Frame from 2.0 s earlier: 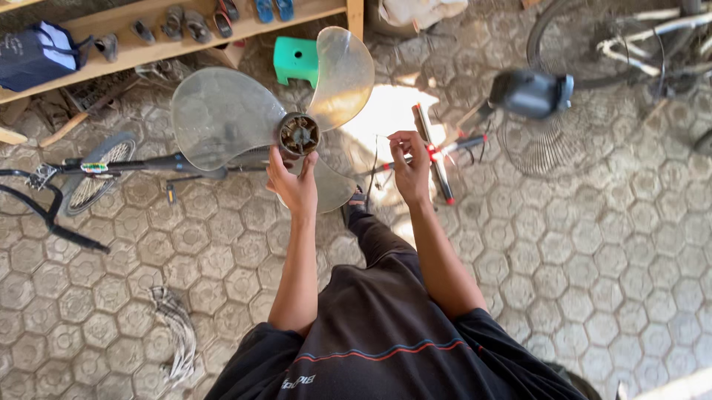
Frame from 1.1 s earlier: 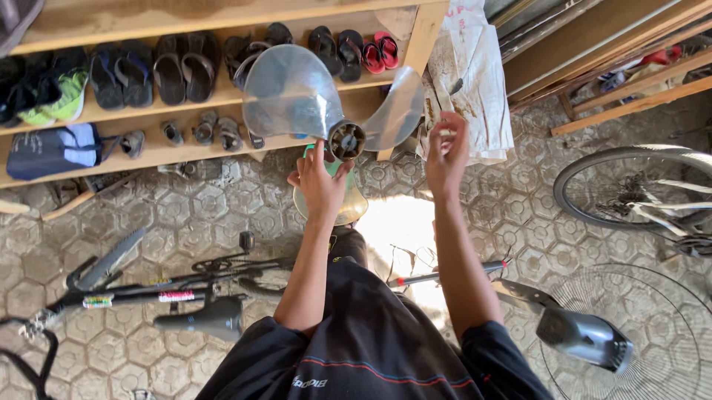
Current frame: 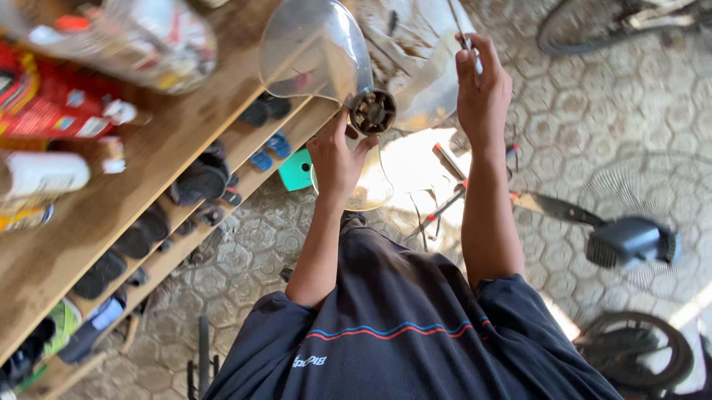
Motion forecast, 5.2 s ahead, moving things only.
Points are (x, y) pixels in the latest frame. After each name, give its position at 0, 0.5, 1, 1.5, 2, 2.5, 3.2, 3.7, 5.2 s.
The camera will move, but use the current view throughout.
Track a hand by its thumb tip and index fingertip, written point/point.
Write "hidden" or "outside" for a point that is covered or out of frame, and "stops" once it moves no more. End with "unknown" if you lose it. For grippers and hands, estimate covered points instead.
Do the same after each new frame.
translucent plastic fan blade: (373, 112) (546, 158) (597, 257) (601, 300) (554, 348) (559, 372) (570, 357) (568, 352) (576, 356)
knife with white handle: (463, 38) (615, 159) (684, 278) (702, 348) outside outside outside (643, 398) hidden
left hand: (378, 143)/(349, 101) (538, 183)/(527, 144) (594, 280)/(576, 257) (603, 319)/(580, 292) (549, 358)/(540, 346) (551, 378)/(550, 376) (562, 365)/(562, 357) (557, 361)/(561, 353) (571, 366)/(562, 360)
right hand: (459, 51)/(464, 40) (610, 179)/(621, 168) (679, 291)/(690, 276) (696, 359)/(710, 354) outside outside outside outside outside

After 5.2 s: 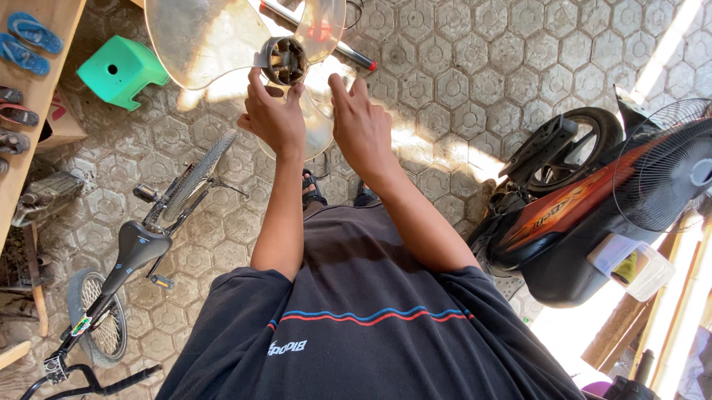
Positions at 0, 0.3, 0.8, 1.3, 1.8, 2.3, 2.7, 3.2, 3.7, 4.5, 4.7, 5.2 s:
translucent plastic fan blade: (285, 61) (286, 59) (277, 66) (272, 69) (276, 67) (268, 73) (280, 80) (283, 69) (274, 72) (279, 76) (280, 75) (286, 68)
knife with white handle: hidden (329, 82) (314, 85) (333, 67) (329, 75) (333, 75) (316, 87) (324, 84) (328, 80) (322, 84) (320, 84) (331, 81)
left hand: (301, 86)/(261, 68) (301, 84)/(259, 63) (293, 90)/(252, 73) (288, 93)/(251, 78) (293, 91)/(254, 73) (288, 90)/(242, 74) (296, 102)/(253, 81) (296, 93)/(260, 73) (285, 95)/(266, 96) (293, 102)/(258, 79) (294, 101)/(254, 75) (302, 95)/(259, 69)
right hand: (338, 99)/(335, 81) (349, 110)/(343, 88) (323, 100)/(323, 90) (347, 90)/(347, 76) (335, 79)/(334, 75) (339, 85)/(337, 74) (327, 95)/(324, 83) (338, 90)/(334, 80) (344, 85)/(343, 81) (336, 93)/(332, 87) (337, 96)/(334, 91) (347, 98)/(345, 93)

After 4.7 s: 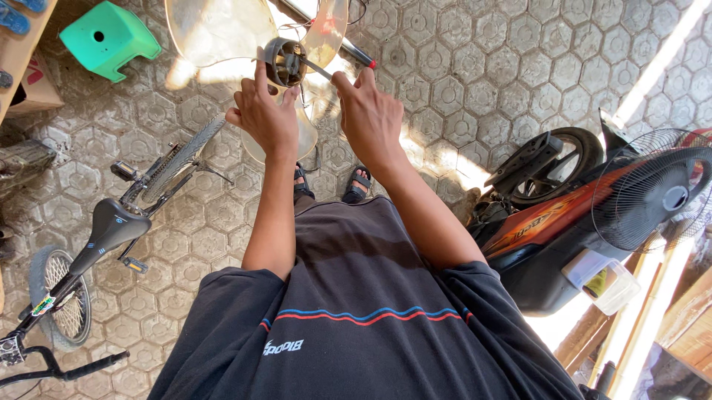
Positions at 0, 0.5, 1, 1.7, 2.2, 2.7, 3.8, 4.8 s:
knife with white handle: (328, 76) (340, 74) (347, 76) (333, 88) (338, 56) (335, 76) (335, 78) (364, 65)
right hand: (345, 90)/(342, 85) (355, 93)/(352, 88) (370, 91)/(365, 81) (348, 100)/(347, 92) (354, 90)/(353, 81) (348, 89)/(344, 84) (351, 100)/(336, 78) (381, 72)/(376, 62)

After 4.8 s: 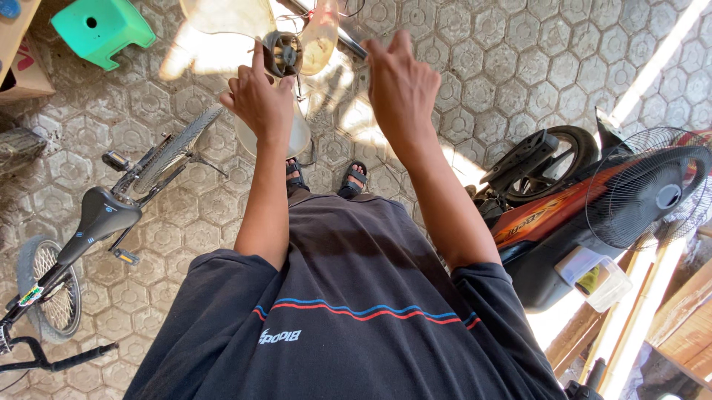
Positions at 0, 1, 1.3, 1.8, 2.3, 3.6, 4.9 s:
translucent plastic fan blade: (283, 53) (287, 51) (299, 56) (301, 51) (300, 45) (294, 49) (304, 78)
knife with white handle: (358, 50) (329, 53) (329, 58) (327, 56) (343, 52) (325, 62) (322, 88)
left hand: (291, 82)/(255, 45) (293, 80)/(261, 47) (304, 82)/(273, 50) (307, 77)/(277, 45) (303, 71)/(273, 39) (300, 75)/(269, 31) (309, 101)/(281, 65)
right hand: (376, 58)/(371, 48) (344, 67)/(346, 58) (338, 69)/(346, 65) (335, 69)/(347, 69) (356, 57)/(362, 56) (340, 74)/(347, 74) (328, 98)/(340, 93)

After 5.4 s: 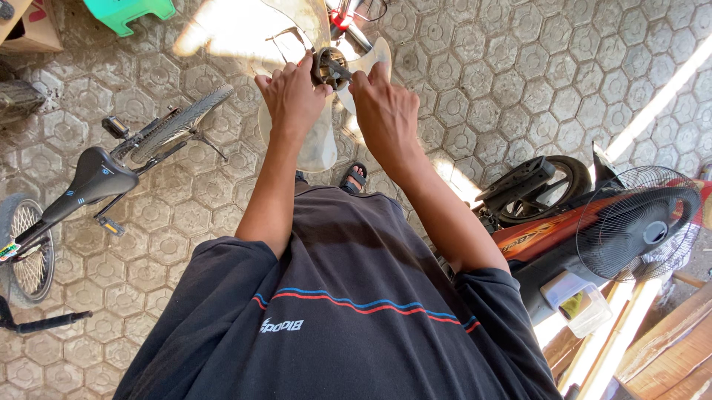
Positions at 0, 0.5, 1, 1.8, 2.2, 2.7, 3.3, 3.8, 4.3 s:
translucent plastic fan blade: (330, 69) (335, 75) (342, 69) (326, 55) (328, 52) (326, 47) (326, 50) (329, 50) (324, 58)
knife with white handle: (347, 74) (351, 82) (368, 72) (385, 52) (356, 69) (346, 64) (347, 64) (352, 64) (389, 48)
left hand: (330, 93)/(308, 55) (332, 94)/(317, 68) (340, 88)/(323, 60) (328, 80)/(304, 42) (325, 77)/(307, 37) (324, 72)/(303, 32) (327, 74)/(303, 34) (328, 75)/(306, 36) (322, 80)/(302, 39)
right hand: (353, 87)/(364, 86) (366, 99)/(364, 90) (376, 83)/(387, 87) (398, 66)/(404, 64) (363, 80)/(371, 76) (362, 80)/(365, 77) (364, 86)/(364, 78) (372, 88)/(368, 74) (406, 69)/(405, 63)

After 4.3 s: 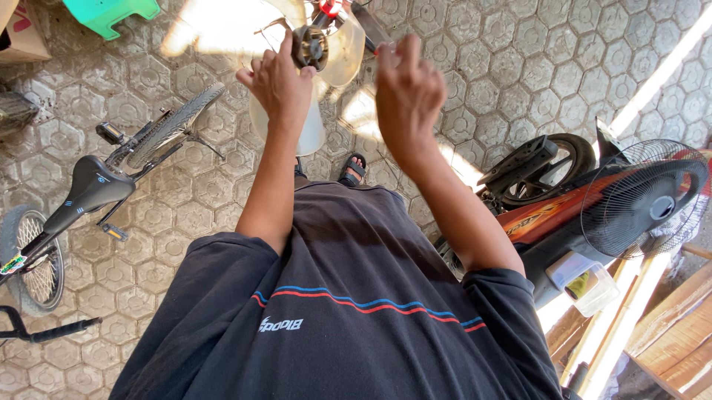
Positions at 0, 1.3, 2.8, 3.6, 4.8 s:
translucent plastic fan blade: (310, 49) (318, 38) (314, 33) (316, 47) (323, 47)
knife with white handle: (376, 36) (336, 50) (344, 48) (423, 20) (359, 31)
left hand: (310, 73)/(286, 30) (318, 61)/(292, 27) (309, 64)/(288, 20) (319, 72)/(293, 38) (322, 69)/(301, 37)
right hand: (394, 56)/(393, 50) (361, 66)/(359, 63) (357, 51)/(362, 44) (427, 35)/(427, 28) (380, 47)/(382, 32)

